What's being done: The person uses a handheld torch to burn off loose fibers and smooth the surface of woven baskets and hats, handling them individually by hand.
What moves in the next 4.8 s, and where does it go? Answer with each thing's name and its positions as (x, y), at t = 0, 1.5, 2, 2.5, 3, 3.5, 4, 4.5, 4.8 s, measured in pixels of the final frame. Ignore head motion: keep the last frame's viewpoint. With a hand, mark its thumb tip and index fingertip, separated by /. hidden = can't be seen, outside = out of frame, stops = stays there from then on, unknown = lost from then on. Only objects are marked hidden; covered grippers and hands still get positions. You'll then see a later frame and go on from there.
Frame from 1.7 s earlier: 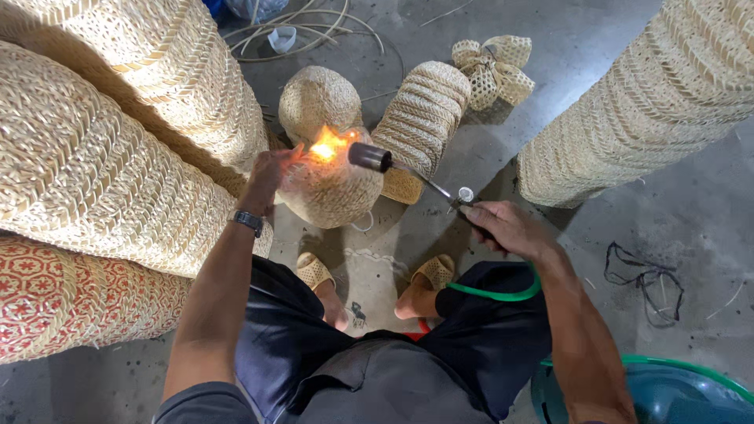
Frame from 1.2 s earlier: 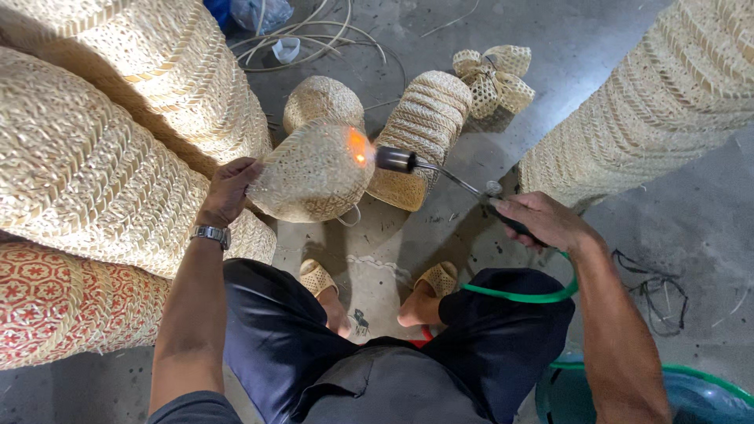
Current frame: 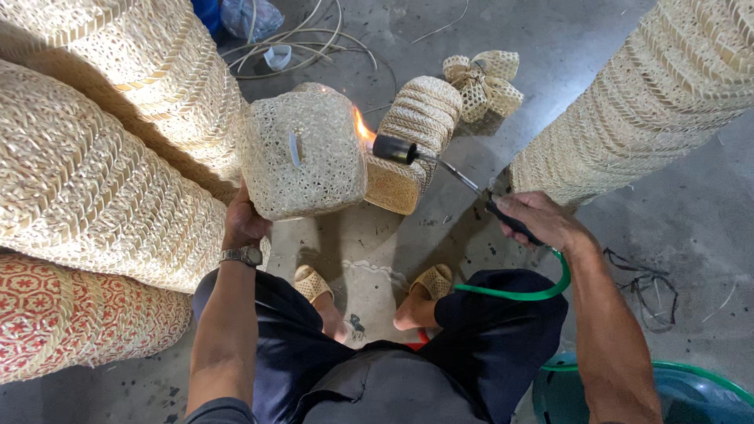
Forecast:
gas torch with green hose: (459, 177) (473, 175) (439, 181) (455, 192) (468, 185) (435, 149) (420, 167) (455, 164) (502, 117)
square woven basket: (302, 155) (329, 135) (344, 143) (323, 130) (320, 128) (345, 146) (338, 146) (299, 131) (295, 108)
left hand: (245, 177)/(262, 164) (294, 160)/(301, 155) (324, 163)/(332, 160) (290, 155)/(299, 144) (272, 149)/(281, 146) (323, 162)/(331, 165) (315, 164)/(325, 157) (267, 172)/(278, 162) (275, 155)/(285, 146)
right hand: (499, 199)/(506, 222) (503, 201)/(512, 229) (468, 208)/(480, 235) (488, 216)/(498, 241) (503, 212)/(509, 237) (470, 185)/(476, 211) (458, 189)/(471, 214) (493, 182)/(498, 204) (510, 153)/(501, 175)

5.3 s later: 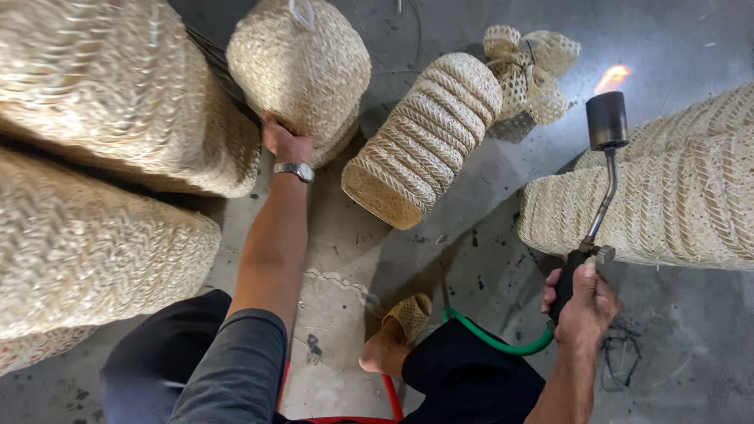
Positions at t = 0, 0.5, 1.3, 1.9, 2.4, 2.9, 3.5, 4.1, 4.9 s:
gas torch with green hose: (606, 203) (590, 197) (567, 202) (526, 214) (490, 240) (556, 301) (529, 365) (579, 375) (640, 331)
square woven basket: (299, 66) (305, 74) (313, 99) stops
square woven basket: (382, 194) (382, 194) (375, 199) (369, 253) (324, 258) (312, 176) (290, 106) (321, 118) (364, 142)
left hand: (266, 112)/(281, 112) (283, 106)/(245, 98) (395, 178)/(387, 178) (390, 228)/(376, 241) (370, 274)/(354, 266) (342, 273)/(345, 263) (323, 266)/(325, 260) (319, 279)/(318, 273) (332, 281)/(337, 265)
right hand: (592, 264)/(570, 261) (579, 258)/(558, 252) (559, 252)/(539, 270) (489, 262)/(498, 276) (478, 281)/(480, 291) (556, 371)/(550, 364) outside outside (656, 423)/outside

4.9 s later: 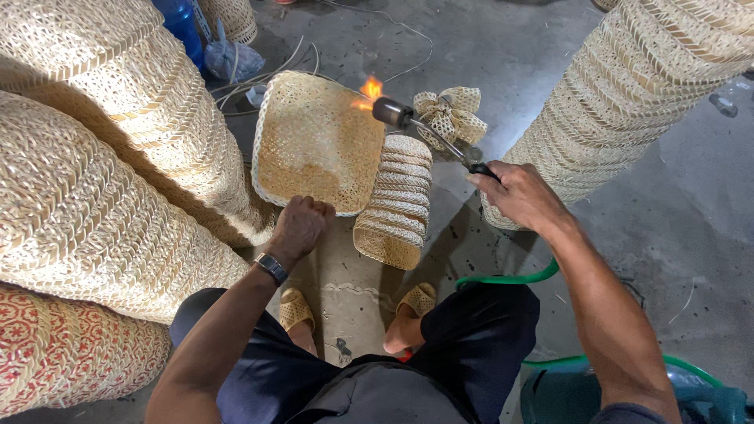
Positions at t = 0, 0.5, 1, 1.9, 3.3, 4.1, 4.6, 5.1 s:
gas torch with green hose: (444, 141) (400, 135) (454, 143) (427, 156) (372, 236) (381, 202) (408, 199) (414, 200)
square woven basket: (318, 143) (352, 159) (347, 162) (386, 247) (284, 154) (286, 151) (290, 154) (300, 171)
left hand: (319, 219)/(319, 210) (349, 228)/(349, 222) (362, 230)/(366, 220) (337, 222)/(344, 215) (272, 211)/(255, 198) (276, 209)/(256, 197) (264, 197)/(263, 188) (259, 188)/(259, 192)
right hand: (471, 179)/(483, 194) (433, 172)/(444, 178) (450, 197)/(463, 212) (440, 208)/(452, 208) (406, 258)/(411, 253) (405, 238)/(413, 236) (432, 232)/(445, 244) (439, 232)/(452, 248)

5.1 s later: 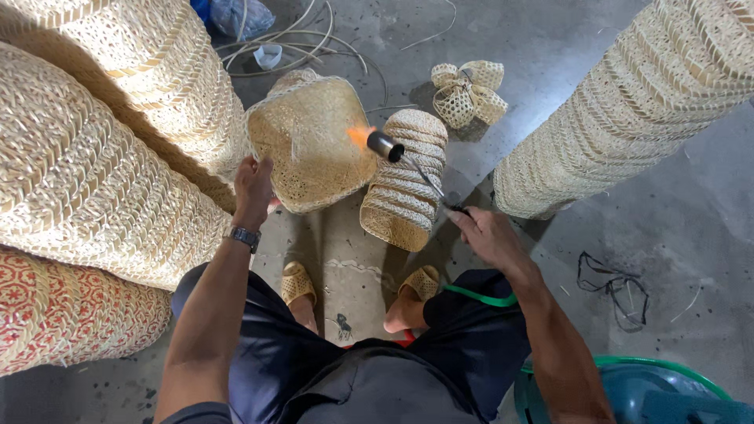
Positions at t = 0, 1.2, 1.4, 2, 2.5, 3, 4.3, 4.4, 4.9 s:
gas torch with green hose: (429, 183) (451, 186) (439, 197) (438, 195) (433, 193) (431, 189) (456, 179) (456, 185) (447, 181)
square woven basket: (311, 144) (337, 177) (333, 174) (341, 184) (334, 186) (311, 183) (302, 161) (300, 156) (308, 152)
left hand: (268, 158)/(267, 163) (295, 158)/(288, 161) (299, 153)/(296, 138) (322, 153)/(314, 138) (318, 185)/(320, 170) (267, 170)/(268, 182) (232, 161)/(251, 156) (234, 163)/(256, 154) (255, 160)/(261, 180)
right hand: (452, 217)/(465, 235) (468, 223)/(471, 241) (471, 227)/(476, 252) (468, 222)/(475, 247) (460, 219)/(466, 240) (469, 211)/(479, 236) (493, 204)/(496, 227) (492, 208)/(497, 232) (480, 207)/(486, 232)

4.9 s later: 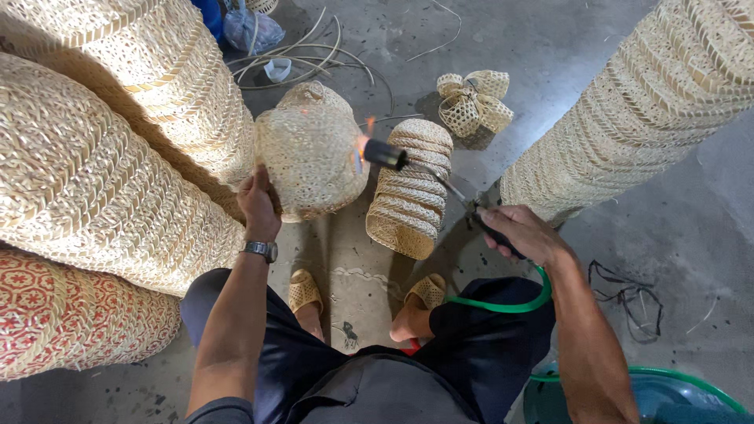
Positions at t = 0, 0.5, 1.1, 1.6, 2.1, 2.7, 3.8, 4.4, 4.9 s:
gas torch with green hose: (448, 186) (422, 192) (434, 202) (469, 156) (469, 163) (453, 196) (479, 126) (477, 125) (483, 131)
square woven basket: (311, 159) (311, 154) (308, 145) (307, 152) (312, 140) (313, 149) (297, 118) (310, 113) (310, 113)
left hand: (259, 167)/(265, 187) (274, 173)/(282, 179) (254, 165)/(269, 163) (233, 142)/(253, 141) (250, 155)/(269, 154) (276, 170)/(288, 165) (264, 140)/(274, 145) (341, 137)/(307, 115) (393, 211)/(392, 217)
right hand: (481, 212)/(488, 237) (457, 225)/(463, 245) (471, 228)/(476, 250) (511, 188)/(514, 213) (507, 192)/(508, 214) (482, 213)/(490, 236) (490, 165)/(482, 183) stops

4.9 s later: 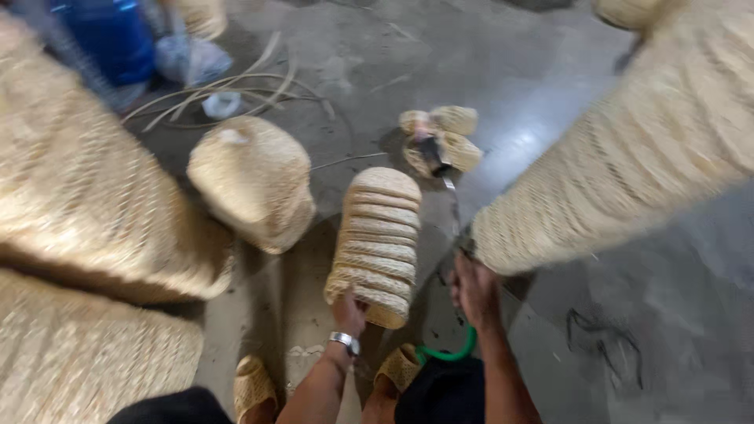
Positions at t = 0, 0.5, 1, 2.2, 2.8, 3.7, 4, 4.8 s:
gas torch with green hose: (456, 214) (435, 221) (433, 225) (434, 279) (392, 325) (380, 282) (352, 270) (413, 249)
square woven basket: (366, 303) (360, 306) (356, 358) (336, 338) (205, 283) (266, 252) (279, 253) (328, 315)
square woven basket: hidden hidden (431, 347) outside stops
left hand: (359, 284)/(359, 288) (342, 284)/(342, 291) (361, 309)/(351, 311) (341, 330)/(347, 329) (272, 328)/(272, 324) (297, 343)/(300, 334) (308, 345)/(311, 333) (398, 390)/(388, 342)
right hand: (460, 257)/(454, 279) (445, 266)/(437, 271) (437, 272)/(439, 284) (420, 308)/(434, 317) (435, 388)/(446, 378) (418, 341)/(433, 338) (395, 334)/(416, 322) (407, 317)/(415, 327)

